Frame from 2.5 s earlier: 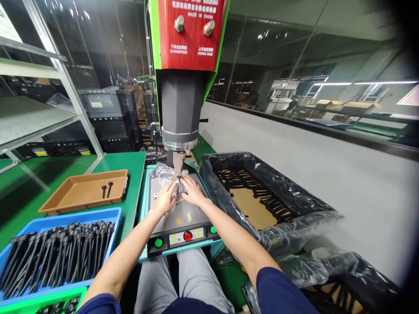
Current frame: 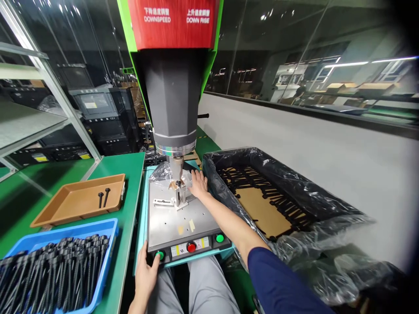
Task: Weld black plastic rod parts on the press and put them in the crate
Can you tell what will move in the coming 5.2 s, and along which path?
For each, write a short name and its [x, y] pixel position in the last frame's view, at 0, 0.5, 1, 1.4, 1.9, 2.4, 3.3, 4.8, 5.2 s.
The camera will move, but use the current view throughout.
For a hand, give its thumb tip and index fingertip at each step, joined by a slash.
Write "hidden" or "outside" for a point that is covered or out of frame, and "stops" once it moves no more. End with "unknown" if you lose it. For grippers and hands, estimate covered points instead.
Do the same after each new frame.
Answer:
clear plastic film: [169, 174] [166, 176] [165, 178] [163, 192] [167, 197] [170, 197] [171, 197] [177, 187] [177, 187]
left hand: [157, 253]/[147, 241] [160, 189]/[161, 189] [161, 168]/[163, 172] [159, 203]/[153, 199] [168, 225]/[165, 223] [169, 226]/[165, 223] [170, 233]/[163, 227] [152, 294]/[150, 300] [150, 294]/[148, 299]
right hand: [189, 186]/[192, 172] [184, 170]/[182, 172] [179, 183]/[178, 184] [188, 204]/[179, 197] [205, 208]/[204, 196] [204, 222]/[200, 211] [203, 223]/[199, 214] [203, 223]/[199, 219] [205, 222]/[199, 219]

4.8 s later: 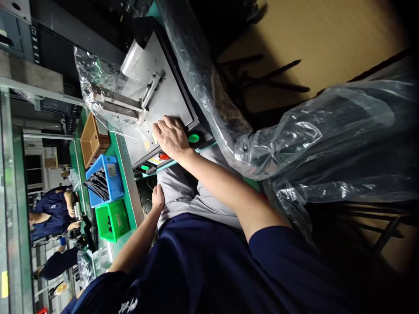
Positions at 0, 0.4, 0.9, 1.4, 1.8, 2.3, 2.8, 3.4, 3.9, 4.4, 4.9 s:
clear plastic film: [101, 92] [101, 92] [101, 92] [101, 92] [101, 92] [101, 92] [101, 92] [101, 92] [120, 113] [120, 112] [123, 118]
left hand: [158, 185]/[163, 186] [158, 185]/[162, 185] [158, 185]/[162, 186] [159, 186]/[163, 186] [160, 189]/[164, 187] [162, 191]/[160, 181] [159, 196]/[158, 186] [141, 185]/[144, 177] [129, 150]/[139, 146] [131, 149]/[135, 144] [132, 148]/[144, 146]
right hand: [157, 133]/[153, 130] [157, 132]/[153, 130] [158, 131]/[154, 131] [157, 134]/[154, 134] [162, 134]/[157, 131] [167, 135]/[161, 129] [168, 137]/[160, 131] [118, 84]/[118, 67] [98, 95]/[104, 85] [90, 89]/[103, 82] [98, 93]/[112, 89]

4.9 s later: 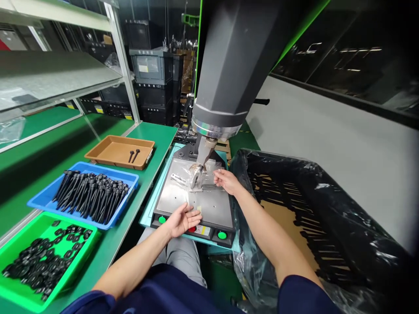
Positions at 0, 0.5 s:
left hand: [187, 202]/[193, 207] [178, 194]/[179, 192]

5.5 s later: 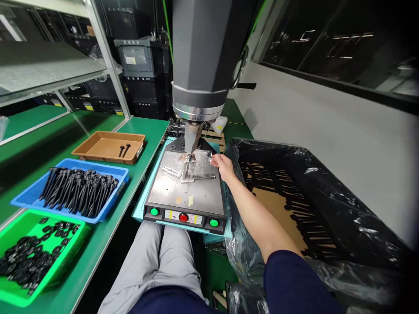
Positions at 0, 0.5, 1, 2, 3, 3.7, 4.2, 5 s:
right hand: [216, 153]/[213, 158] [210, 159]/[209, 162] [197, 150]/[200, 153] [195, 146]/[198, 150] [224, 169]/[224, 168] [214, 218]/[225, 212] [213, 220]/[224, 214] [211, 222]/[225, 215]

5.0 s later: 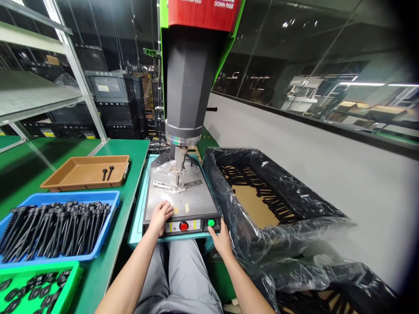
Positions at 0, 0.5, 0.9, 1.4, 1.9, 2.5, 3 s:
clear plastic film: [175, 176] [174, 177] [169, 178] [167, 176] [166, 176] [174, 177] [174, 177]
black plastic rod with cap: hidden hidden hidden [180, 170] [178, 169] [194, 202] [177, 214]
left hand: [168, 201]/[168, 201] [171, 192]/[169, 192] [164, 194]/[160, 194] [166, 189]/[163, 185] [168, 178]/[165, 173] [171, 200]/[169, 201] [179, 226]/[180, 224]
right hand: [211, 226]/[220, 217] [211, 227]/[220, 217] [214, 218]/[218, 214] [186, 180]/[186, 173] [178, 165]/[178, 164] [187, 205]/[192, 198] [173, 220]/[179, 210]

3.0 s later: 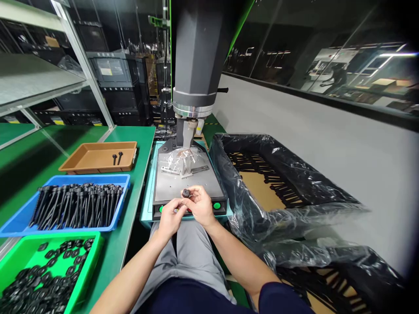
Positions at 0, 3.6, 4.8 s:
black plastic rod with cap: [185, 195] [197, 225] [170, 229]
left hand: [188, 206]/[188, 205] [120, 234]/[120, 225] [153, 218]/[153, 214]
right hand: [182, 200]/[188, 191] [209, 241]/[203, 235] [183, 241]/[176, 233]

